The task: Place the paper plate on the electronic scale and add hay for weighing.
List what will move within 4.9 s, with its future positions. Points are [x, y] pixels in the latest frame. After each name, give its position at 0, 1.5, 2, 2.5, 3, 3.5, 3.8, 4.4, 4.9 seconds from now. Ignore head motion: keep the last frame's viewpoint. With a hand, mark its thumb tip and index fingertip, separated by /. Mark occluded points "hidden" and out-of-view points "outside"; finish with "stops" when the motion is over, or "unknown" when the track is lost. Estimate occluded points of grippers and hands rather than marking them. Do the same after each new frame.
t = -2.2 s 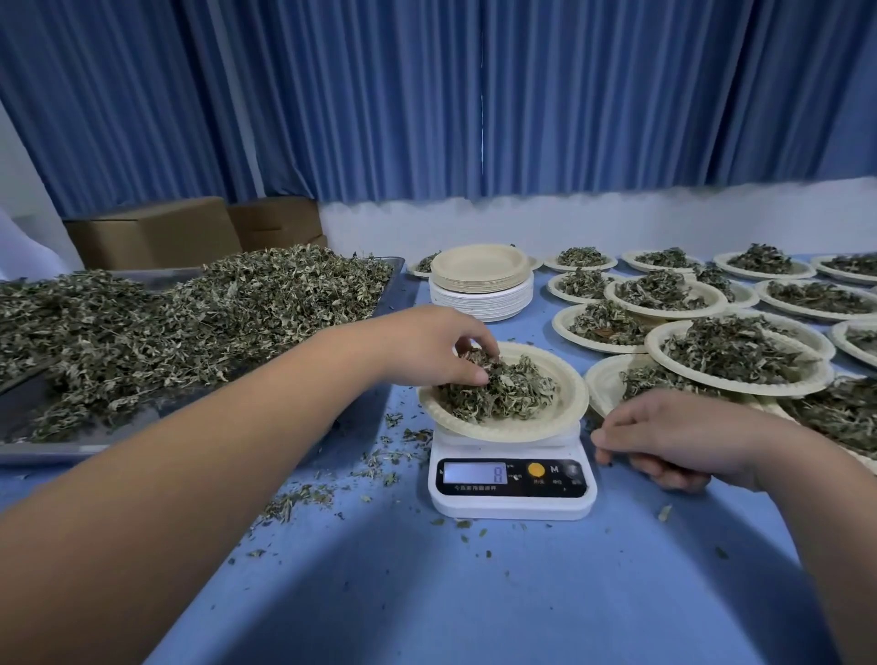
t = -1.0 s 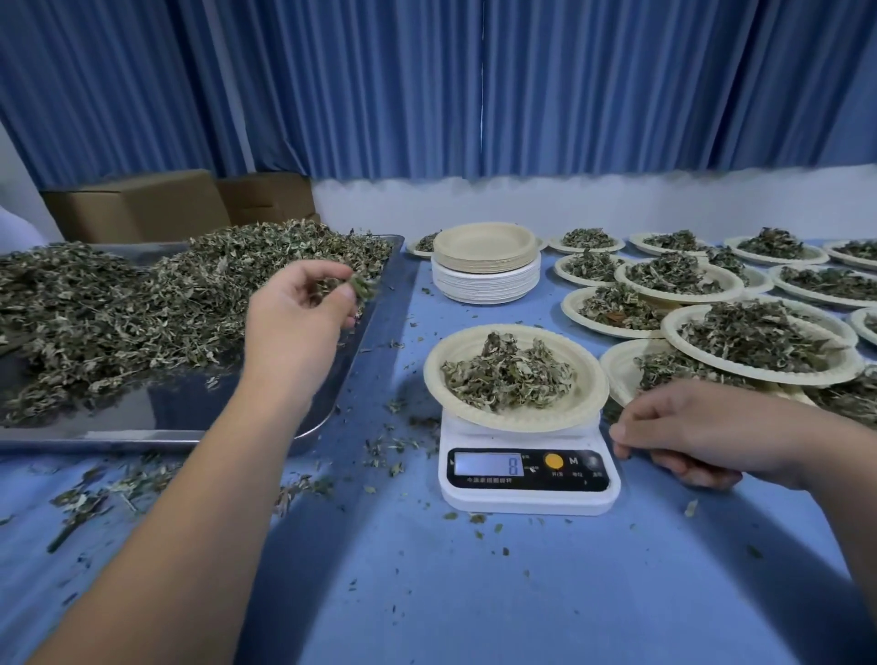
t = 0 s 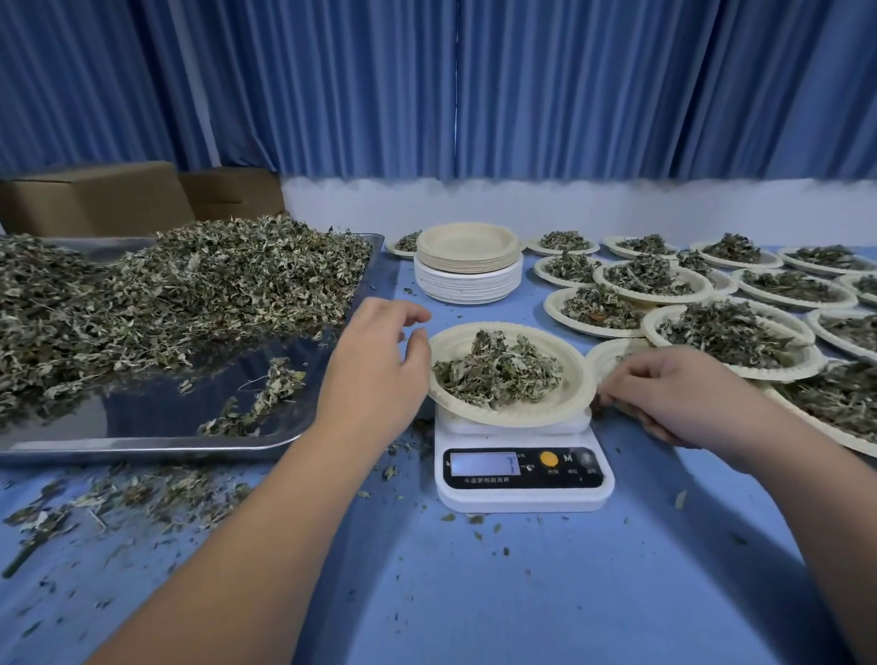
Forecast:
paper plate with hay: [507, 374] outside outside outside outside outside hidden hidden hidden
left hand: [416, 326]/[426, 313] [827, 398]/[827, 339] [755, 439]/[799, 404] [750, 437]/[794, 409] [699, 390]/[739, 357] [349, 328]/[360, 340] [342, 333]/[327, 359] [325, 334]/[314, 362] [323, 334]/[312, 364]
right hand: [607, 387]/[613, 412] outside outside outside outside [669, 296]/[651, 301] [491, 271]/[488, 259] [460, 252]/[456, 257] [461, 253]/[461, 269]

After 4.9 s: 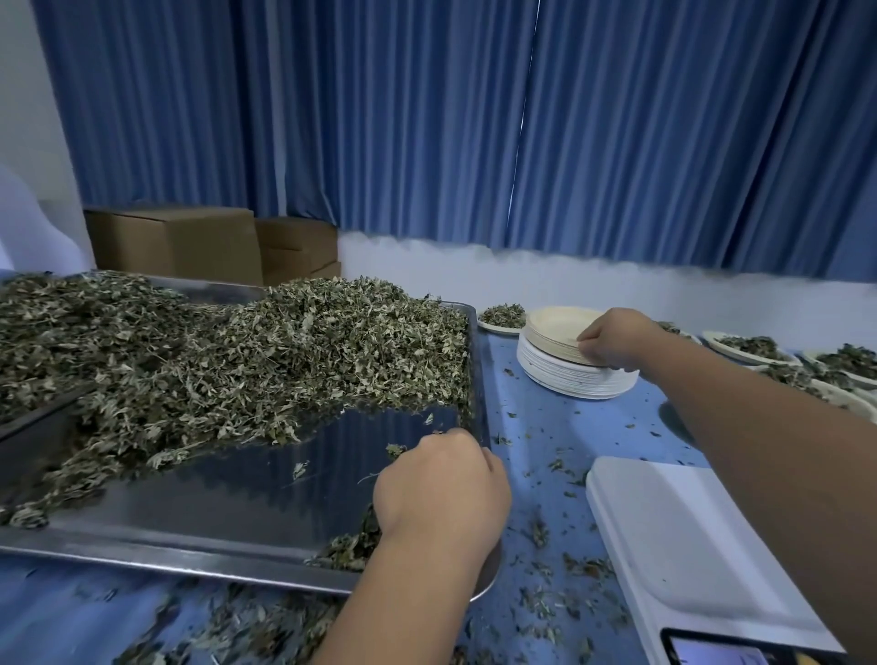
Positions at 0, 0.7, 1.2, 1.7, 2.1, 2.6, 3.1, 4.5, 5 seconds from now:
beige paper plate: [571, 328] [605, 314] [681, 475] [721, 519] stops
left hand: [472, 433]/[460, 469] [482, 412]/[450, 436] [445, 430]/[389, 455] [474, 433]/[426, 474] [459, 421]/[435, 460] [287, 346]/[258, 317] [275, 388]/[222, 368] [312, 429]/[316, 385] [393, 411]/[400, 376]
right hand: [592, 344]/[589, 361] [626, 343]/[623, 348] [778, 563]/[746, 550] outside/[789, 552] [488, 539]/[463, 501] [468, 544]/[438, 539] [462, 544]/[442, 562] [468, 559]/[445, 566] [498, 564]/[472, 553]

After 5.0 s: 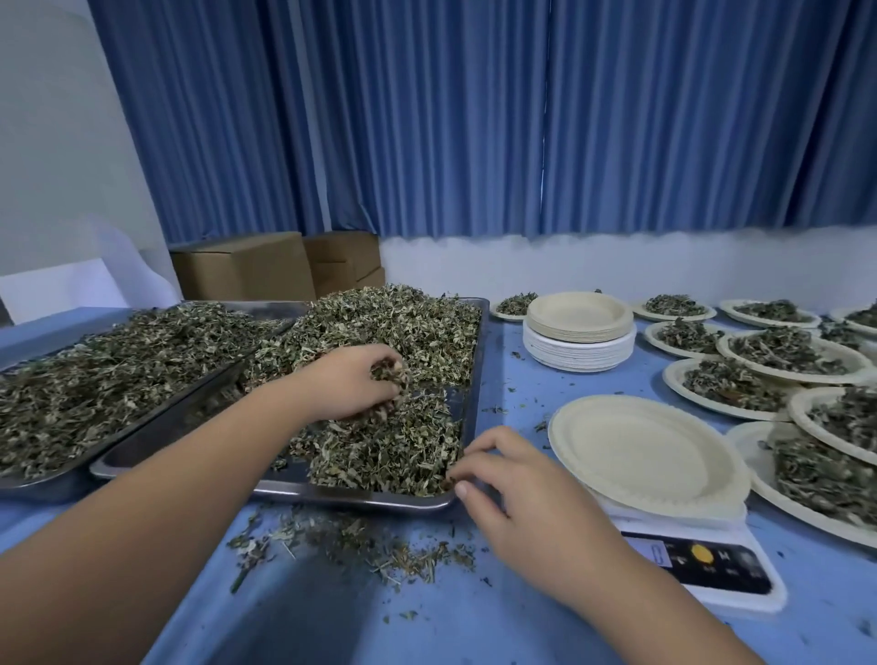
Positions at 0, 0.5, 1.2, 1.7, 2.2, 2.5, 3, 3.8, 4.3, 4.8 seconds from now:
handful of hay: hidden hidden hidden hidden [415, 380] [466, 347] [685, 419] [649, 448] stops
handful of hay: hidden hidden hidden hidden hidden hidden hidden hidden [421, 444] [416, 411]
left hand: [398, 389]/[404, 363] [421, 405]/[410, 389] [434, 426]/[421, 402] [431, 370]/[416, 361] [433, 372]/[425, 370] [485, 337]/[492, 355] [715, 394]/[707, 393] [452, 449]/[426, 429] [419, 457]/[437, 437] [405, 414]/[426, 398]
right hand: [451, 478]/[440, 475] [728, 403]/[708, 410] [735, 409]/[725, 417] [738, 412]/[722, 421] [744, 409]/[727, 422] [747, 406]/[729, 413] [761, 404]/[747, 412] [756, 410]/[738, 421] stops

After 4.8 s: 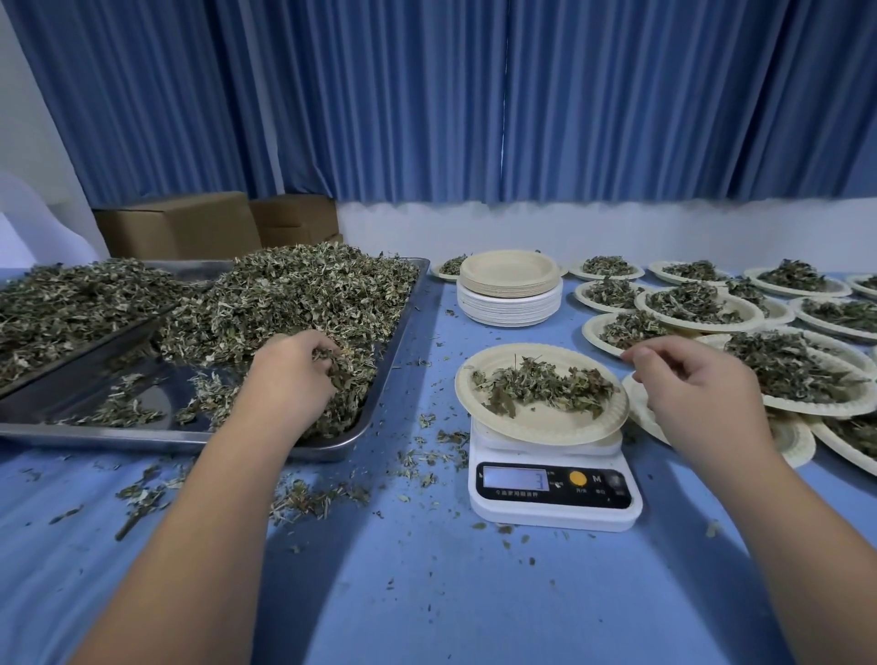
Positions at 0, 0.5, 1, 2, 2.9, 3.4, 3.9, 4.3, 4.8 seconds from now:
handful of hay: [333, 363] [325, 355] [321, 344] [542, 384] [542, 384] hidden hidden hidden hidden
left hand: [314, 363]/[337, 348] [298, 350]/[324, 345] [319, 313]/[308, 354] [530, 320]/[560, 307] [417, 310]/[447, 286] [465, 314]/[473, 302] [456, 449]/[465, 407] [445, 454]/[453, 462] [458, 446]/[466, 439]

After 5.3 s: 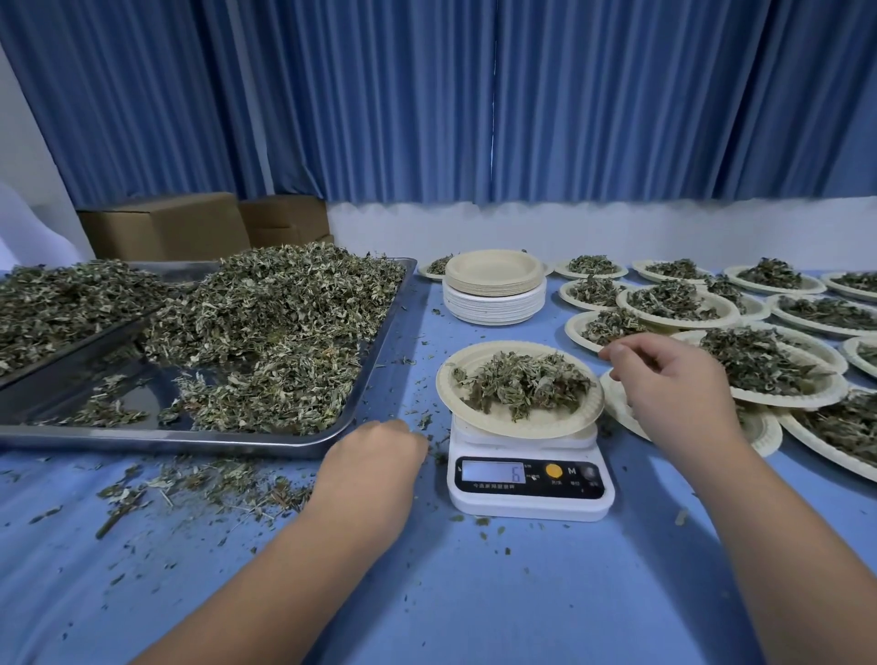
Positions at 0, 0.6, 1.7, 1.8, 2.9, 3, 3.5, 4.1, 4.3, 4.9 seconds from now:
clump of hay: hidden hidden hidden hidden [332, 391] [333, 380] [322, 354] [402, 327] [474, 312] [492, 365]
left hand: [380, 459]/[416, 444] [397, 437]/[421, 441] [478, 335]/[506, 322] [488, 337]/[511, 324] [313, 391]/[348, 386] [308, 379]/[346, 373] [289, 354]/[333, 344] [388, 311]/[409, 296] [456, 292]/[482, 279] [459, 326]/[476, 314]

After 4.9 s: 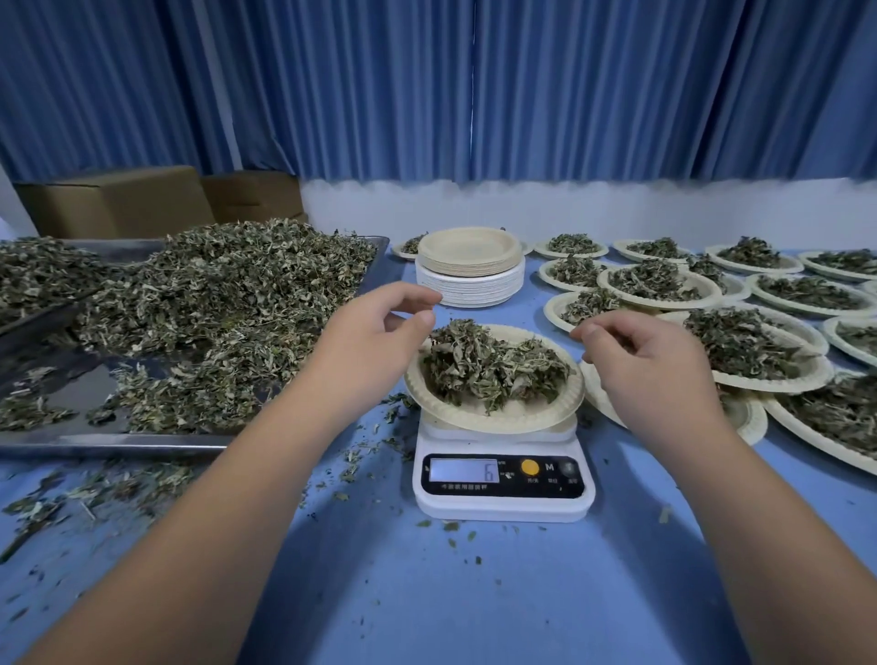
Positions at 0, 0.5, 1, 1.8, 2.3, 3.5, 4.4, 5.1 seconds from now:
pinch of hay: hidden hidden [458, 340] [321, 261] hidden hidden hidden hidden
pinch of hay: hidden hidden hidden hidden hidden hidden [519, 377] [441, 303]
left hand: [426, 308]/[445, 295] [461, 339]/[466, 294] [460, 340]/[479, 323] [299, 265]/[302, 243] [333, 306]/[341, 299] [445, 340]/[465, 321] [511, 368]/[532, 357] [422, 293]/[439, 280]
right hand: [589, 326]/[568, 335] [584, 328]/[564, 339] [585, 329]/[563, 340] [592, 328]/[570, 338] [593, 327]/[571, 339] [586, 344]/[576, 352] [598, 330]/[582, 336] [595, 337]/[578, 349]

